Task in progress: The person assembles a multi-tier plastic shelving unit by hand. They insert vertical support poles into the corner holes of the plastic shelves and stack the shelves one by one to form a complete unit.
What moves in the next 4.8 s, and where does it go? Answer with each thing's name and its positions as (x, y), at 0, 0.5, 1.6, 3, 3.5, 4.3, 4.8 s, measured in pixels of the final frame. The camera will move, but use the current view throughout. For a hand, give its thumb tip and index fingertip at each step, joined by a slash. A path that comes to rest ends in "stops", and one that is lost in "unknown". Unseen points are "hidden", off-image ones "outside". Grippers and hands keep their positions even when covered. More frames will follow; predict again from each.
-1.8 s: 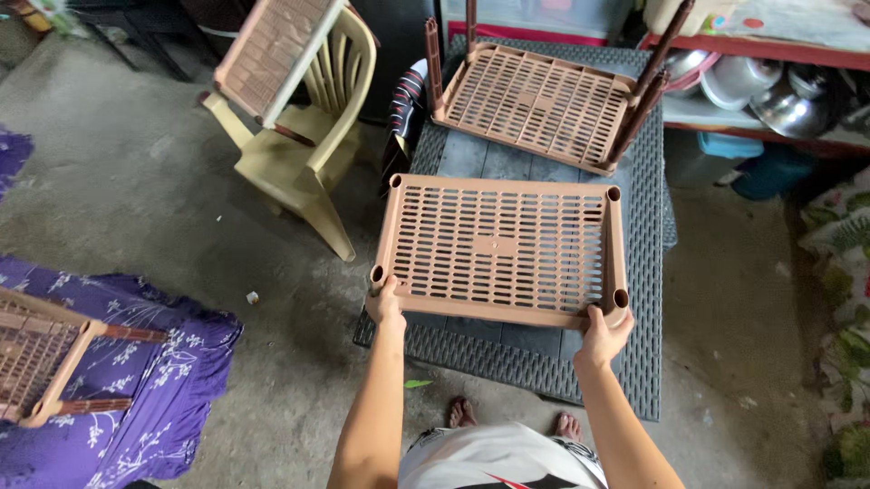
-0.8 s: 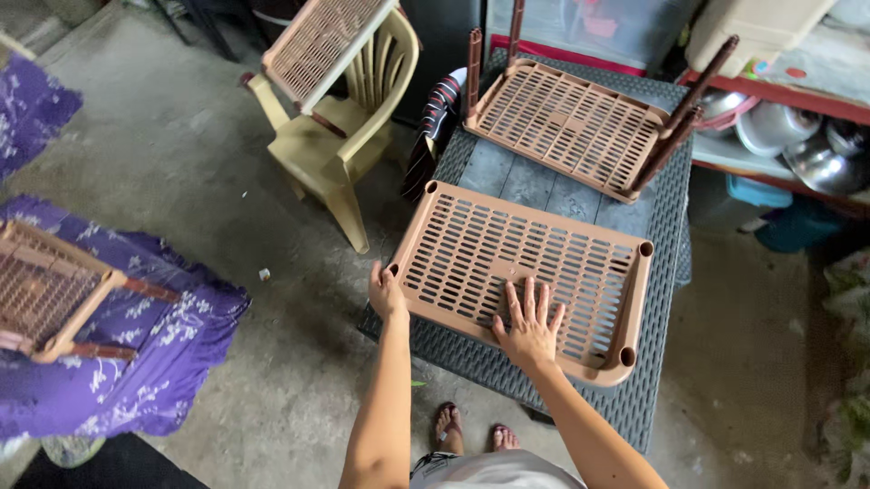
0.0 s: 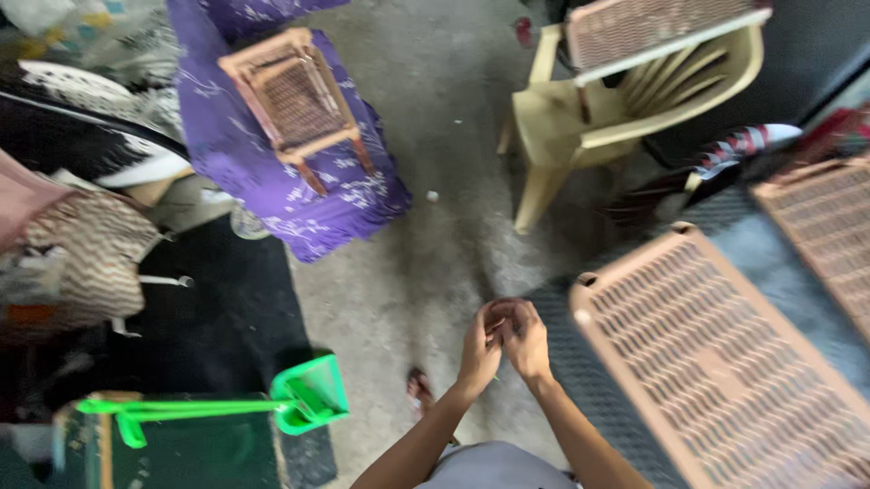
tan slotted shelf with brown poles: (285, 92) (285, 92) (302, 24) outside (461, 2) (523, 146) (681, 129)
left hand: (500, 331)/(494, 305) (396, 199)/(395, 190) (307, 35)/(316, 39) outside (358, 29)/(369, 26) (415, 131)/(424, 125) (498, 89)/(524, 84)
right hand: (508, 323)/(499, 311) (409, 192)/(401, 182) (333, 43)/(329, 42) outside (405, 30)/(420, 23) (414, 132)/(438, 133) (543, 278)/(577, 269)

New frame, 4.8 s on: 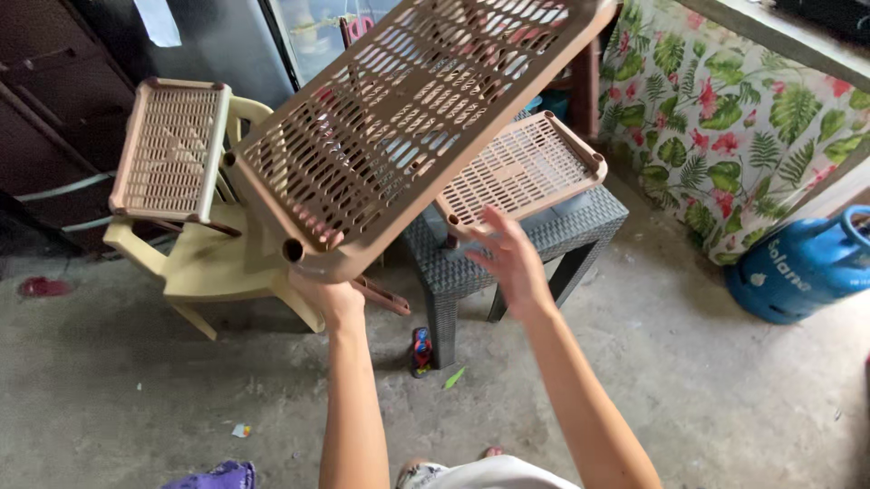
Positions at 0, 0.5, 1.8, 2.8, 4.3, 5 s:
tan slotted shelf with short feet: (514, 173) (514, 173) (514, 173) (514, 173) (578, 148) (564, 141)
tan slotted shelf with brown poles: (415, 109) (539, 82) (541, 74) (518, 79) (546, 89) (545, 86)
left hand: (310, 235)/(306, 214) (417, 151)/(429, 166) (464, 141)/(441, 138) (553, 186)/(527, 198) (627, 157)/(621, 159) (626, 166)/(614, 161)
right hand: (507, 224)/(489, 206) (618, 182)/(630, 157) (652, 100)/(655, 90) (632, 138)/(621, 134) (648, 134)/(627, 126) (636, 125)/(632, 124)

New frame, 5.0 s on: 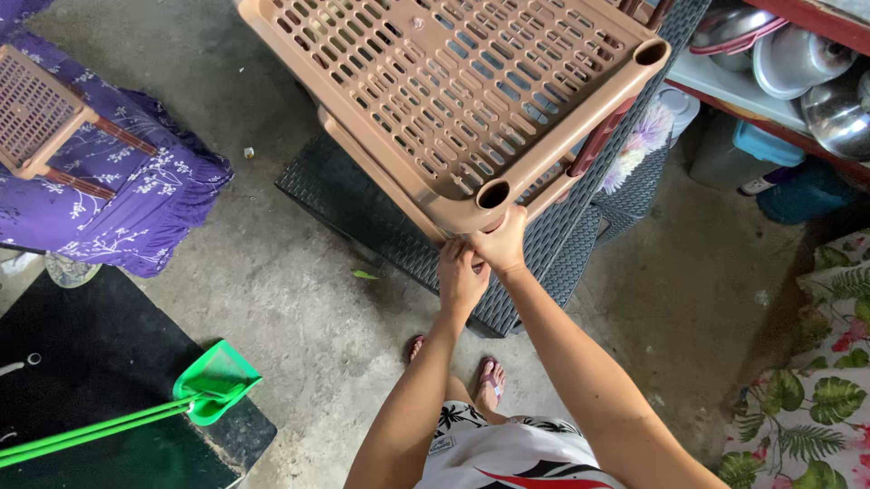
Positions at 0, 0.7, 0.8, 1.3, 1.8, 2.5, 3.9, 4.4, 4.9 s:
tan slotted shelf with short feet: (428, 156) (429, 151) (425, 151) (433, 166) (497, 196) (496, 210) (515, 206) (518, 207) (535, 182)
tan slotted shelf with brown poles: (442, 65) (438, 61) (431, 57) (430, 47) (429, 47) (426, 62) (443, 28) (460, 29) (476, 15)
left hand: (486, 259)/(474, 239) (485, 256)/(473, 235) (483, 255)/(471, 235) (481, 253)/(473, 232) (546, 299)/(542, 275) (592, 189)/(572, 174) (598, 180)/(574, 174) (596, 181)/(577, 174) (559, 232)/(561, 225)
right hand: (465, 218)/(471, 214) (460, 222)/(466, 211) (461, 218)/(470, 208) (458, 240)/(489, 195) (580, 203)/(617, 175) (576, 159)/(584, 163) (580, 129)/(583, 133) (585, 119)/(586, 113) (598, 128)/(620, 103)

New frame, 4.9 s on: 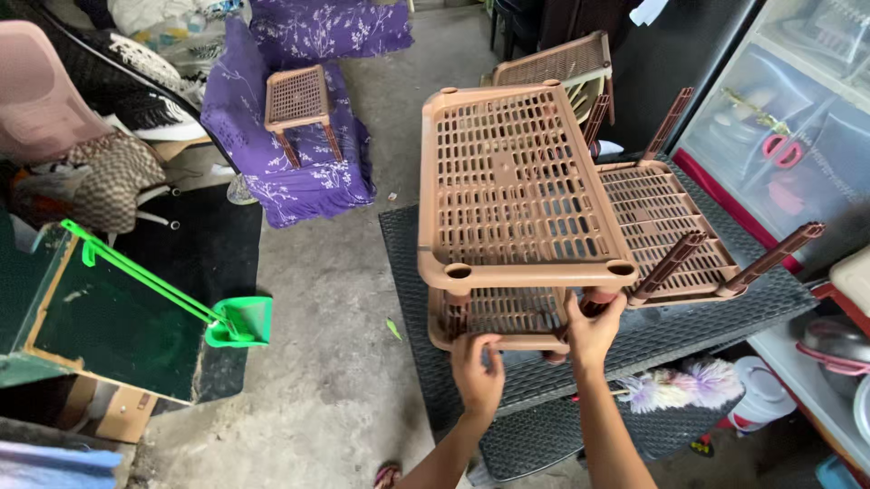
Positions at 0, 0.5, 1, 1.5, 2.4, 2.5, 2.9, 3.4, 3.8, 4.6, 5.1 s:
tan slotted shelf with short feet: (500, 302) (485, 273) (470, 268) (492, 266) (444, 230) (444, 230) (438, 229) (450, 194) (446, 192) (443, 173) (440, 181)
tan slotted shelf with brown poles: (507, 170) (498, 181) (521, 180) (535, 176) (487, 145) (487, 145) (483, 135) (500, 146) (478, 166) (487, 157) (489, 178)
left hand: (492, 346)/(493, 338) (456, 356)/(454, 326) (457, 368)/(453, 332) (445, 341)/(446, 318) (389, 216)/(396, 208) (400, 199)/(409, 191) (422, 196)/(434, 197) (411, 194)/(415, 206) (417, 202)/(417, 211) (387, 183)/(419, 171) (405, 196)/(420, 193)
right hand: (568, 292)/(597, 287) (438, 341)/(480, 318) (500, 335)/(525, 318) (526, 344)/(567, 356) (380, 244)/(396, 235) (382, 212)/(392, 204) (388, 133)/(407, 126) (418, 147)/(411, 155) (413, 160)/(415, 161) (413, 155)/(415, 162) (402, 166)/(406, 158)

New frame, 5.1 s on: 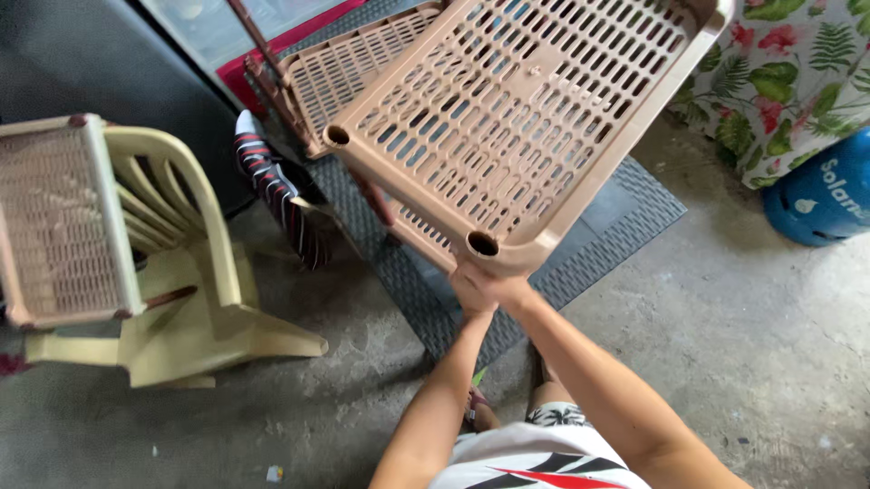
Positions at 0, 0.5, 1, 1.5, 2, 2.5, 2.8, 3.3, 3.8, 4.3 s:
tan slotted shelf with short feet: (469, 211) (471, 202) (482, 195) (471, 232) (495, 218) (488, 227) (515, 217) (508, 214) (504, 230) (501, 238)
tan slotted shelf with brown poles: (523, 98) (526, 82) (534, 78) (511, 80) (506, 60) (490, 68) (510, 54) (522, 57) (530, 61) (535, 60)
left hand: (495, 258)/(479, 243) (499, 253)/(493, 237) (514, 243)/(503, 226) (425, 257)/(426, 253) (462, 260)/(466, 255) (434, 269)/(404, 253) (443, 265)/(427, 240) (455, 256)/(432, 253) (466, 237)/(453, 222) (456, 233)/(448, 220)
right hand: (467, 266)/(459, 258) (470, 256)/(464, 244) (471, 244)/(470, 236) (477, 255)/(490, 262) (568, 207)/(586, 179) (504, 257)/(525, 252) (420, 253)/(422, 211) (421, 210)/(429, 213) (423, 221)/(436, 209) (416, 228)/(425, 221)

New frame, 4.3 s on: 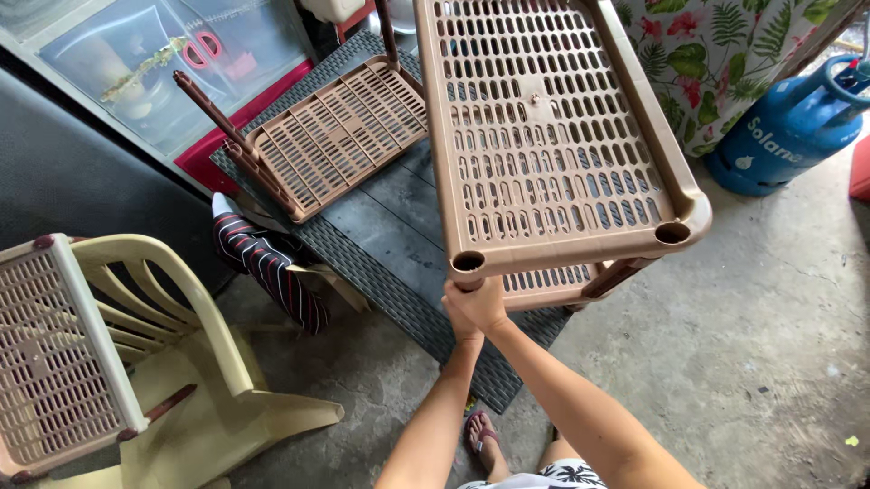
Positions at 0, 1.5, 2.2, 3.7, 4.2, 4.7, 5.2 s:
tan slotted shelf with short feet: (533, 278) (516, 308) (508, 286) (492, 273) (532, 283) (663, 223) (630, 227)
tan slotted shelf with brown poles: (541, 115) (548, 152) (544, 131) (522, 121) (513, 140) (571, 117) (539, 131)
left hand: (485, 279)/(473, 267) (550, 258)/(548, 260) (528, 285)/(552, 257) (524, 281)/(524, 265) (424, 280)/(423, 246) (566, 266)/(532, 272) (686, 120)/(680, 107)
right hand: (450, 282)/(457, 274) (608, 321)/(602, 315) (551, 222)/(569, 259) (540, 180)/(535, 169) (567, 240)/(569, 205) (749, 63)/(757, 39) (701, 86)/(678, 105)

